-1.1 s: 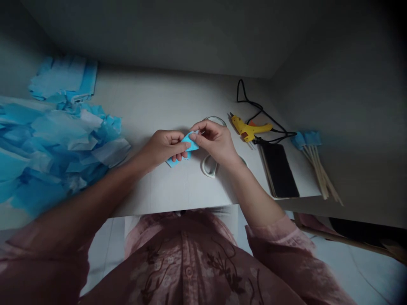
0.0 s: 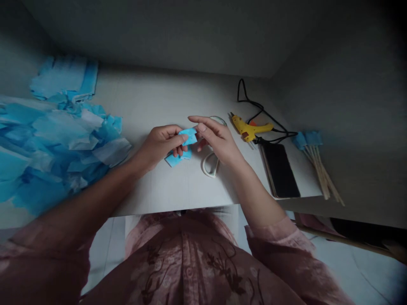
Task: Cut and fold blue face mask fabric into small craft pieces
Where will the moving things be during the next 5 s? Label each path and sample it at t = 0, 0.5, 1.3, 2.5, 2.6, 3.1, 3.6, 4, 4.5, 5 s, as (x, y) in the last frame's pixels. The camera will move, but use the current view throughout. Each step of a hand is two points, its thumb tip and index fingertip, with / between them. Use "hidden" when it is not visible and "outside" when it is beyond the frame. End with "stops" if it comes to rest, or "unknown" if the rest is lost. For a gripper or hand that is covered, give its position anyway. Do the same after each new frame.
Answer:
right hand: (197, 125)/(188, 121) (190, 135)/(187, 125) (189, 134)/(196, 138) (212, 113)/(208, 126) (238, 104)/(231, 114) (231, 132)/(225, 131) (224, 133)/(221, 135) (228, 126)/(228, 129) (192, 132)/(194, 132) (185, 135)/(189, 133)

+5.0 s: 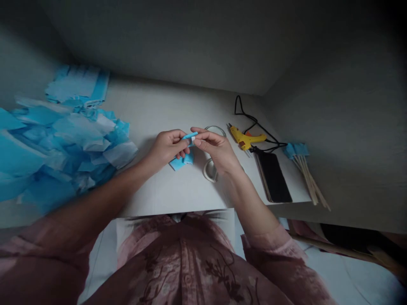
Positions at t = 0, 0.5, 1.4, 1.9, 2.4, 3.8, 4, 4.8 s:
small folded blue fabric piece: (190, 138) (190, 140) (192, 138) (191, 137) (192, 138) (201, 156) (201, 155) (192, 155)
left hand: (192, 142)/(189, 145) (196, 147)/(191, 147) (194, 139)/(188, 144) (192, 142)/(184, 146) (194, 142)/(191, 143) (205, 158)/(202, 160) (205, 158)/(203, 157) (198, 144)/(192, 151)
right hand: (192, 141)/(194, 140) (193, 139)/(195, 138) (196, 140)/(196, 131) (233, 131)/(229, 127) (220, 145)/(217, 145) (210, 152)/(202, 151) (209, 153)/(202, 153) (207, 150)/(192, 150)

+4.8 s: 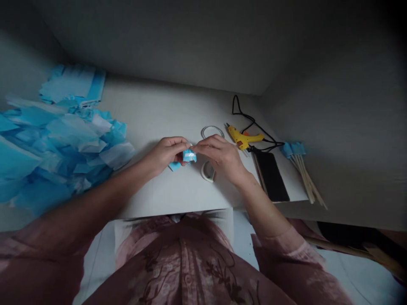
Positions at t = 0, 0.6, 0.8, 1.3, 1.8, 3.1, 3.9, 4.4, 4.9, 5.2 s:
small folded blue fabric piece: (189, 155) (188, 150) (188, 150) (189, 155) (194, 144) (192, 144) (189, 146) (191, 145) (190, 140) (188, 138)
left hand: (195, 145)/(189, 151) (192, 142)/(188, 147) (192, 142)/(188, 149) (194, 146)/(186, 154) (199, 153)/(194, 153) (193, 149)/(184, 152) (195, 151)/(190, 153) (196, 152)/(189, 153) (193, 146)/(189, 148) (189, 146)/(184, 150)
right hand: (204, 150)/(189, 151) (191, 153)/(193, 159) (188, 154)/(194, 162) (195, 152)/(194, 141) (199, 142)/(197, 137) (200, 145)/(197, 139) (197, 150)/(192, 151) (205, 150)/(197, 149) (206, 138)/(199, 132) (188, 138)/(186, 132)

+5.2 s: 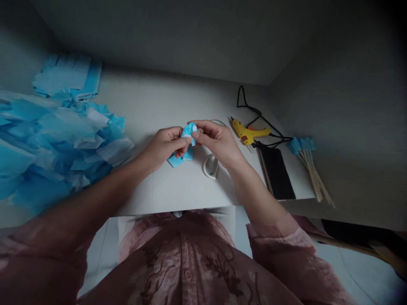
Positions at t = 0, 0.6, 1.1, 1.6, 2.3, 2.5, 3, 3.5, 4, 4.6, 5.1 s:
small folded blue fabric piece: (189, 133) (192, 139) (196, 140) (191, 128) (190, 132) (190, 131) hidden hidden hidden hidden (191, 142)
heap of blue and white mask scraps: (59, 147) (59, 147) (59, 147) (59, 147) (59, 147) (59, 147) (59, 147) (59, 147) (59, 147) (59, 147) (31, 151)
white fabric scrap: hidden hidden hidden hidden hidden hidden hidden hidden hidden (161, 122) (214, 125)
left hand: (191, 142)/(185, 146) (193, 138)/(185, 141) (197, 145)/(188, 147) (194, 135)/(185, 141) (190, 131)/(186, 136) (190, 130)/(186, 134) (171, 119)/(176, 112) (203, 170)/(223, 166) (200, 165)/(223, 165) (125, 135)/(130, 110) (61, 143)/(79, 142)
right hand: (190, 133)/(187, 126) (195, 131)/(195, 140) (196, 128)/(201, 140) (198, 130)/(192, 122) (191, 135)/(190, 122) (193, 133)/(191, 124) (193, 140)/(189, 135) (125, 126)/(106, 112) (92, 115)/(80, 119) (152, 118)/(165, 123) (211, 121)/(212, 126)

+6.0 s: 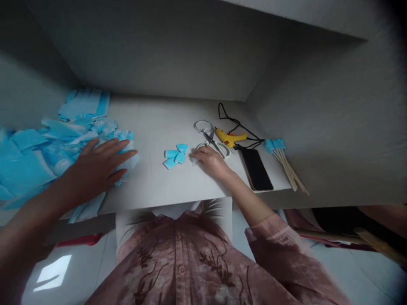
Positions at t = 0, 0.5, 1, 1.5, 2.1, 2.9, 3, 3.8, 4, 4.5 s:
white-handled scissors: (211, 141) (205, 126) (207, 130) stops
coil of silver wire: (203, 126) (200, 118) stops
heap of blue and white mask scraps: (57, 161) (51, 164) (50, 169) (56, 169) (51, 182) (57, 174) (51, 176) (42, 173) (57, 172) (57, 172)
white fabric scrap: (193, 157) (198, 138) (152, 149) (98, 122) (107, 128) (122, 139) (129, 154) (146, 157) (149, 156) (189, 147)
blue and white fabric rectangle: hidden hidden hidden hidden hidden hidden hidden (133, 154) (136, 151) (159, 143)
pale blue fabric scrap: hidden hidden hidden hidden hidden hidden hidden hidden (130, 156) (134, 147)
left hand: (122, 163)/(136, 154) (124, 151)/(129, 137) (120, 171)/(127, 173) (107, 214)/(117, 194) (56, 190)/(55, 161) (43, 171)/(48, 149) (32, 160)/(32, 145) (113, 158)/(120, 151) (125, 148)/(129, 145) (122, 142)/(125, 146)
right hand: (199, 158)/(189, 156) (205, 139)/(195, 132) (165, 146)/(148, 146) (95, 116)/(88, 116) (53, 149)/(41, 148) (125, 130)/(112, 130) (131, 150)/(120, 151) (134, 149)/(145, 159) (136, 146)/(147, 155) (183, 136)/(187, 142)

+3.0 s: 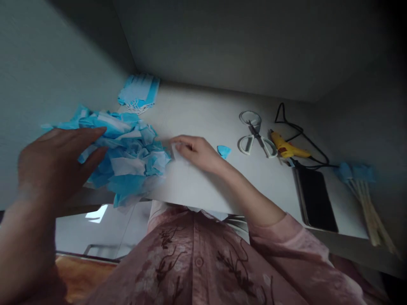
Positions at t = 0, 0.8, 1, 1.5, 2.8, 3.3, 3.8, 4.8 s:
white fabric scrap: (177, 152) (195, 161) (201, 163) (246, 159) (262, 191) (262, 191) hidden hidden
blue and white fabric rectangle: hidden (179, 151) (185, 151) (208, 145) (197, 165) (212, 163) (223, 159) (227, 146)
pale blue fabric scrap: hidden hidden (170, 148) (174, 139) (182, 144) (156, 135) (119, 122) (119, 122)
left hand: (103, 144)/(103, 128) (161, 152)/(166, 144) (175, 146)/(176, 141) (174, 139)/(173, 142) (190, 144)/(182, 145) unknown
right hand: (177, 146)/(167, 145) (183, 148)/(189, 158) (188, 147)/(193, 156) (237, 143)/(238, 149) (202, 164)/(198, 149) (216, 161)/(213, 159) (224, 157)/(230, 141) (250, 135)/(233, 131)

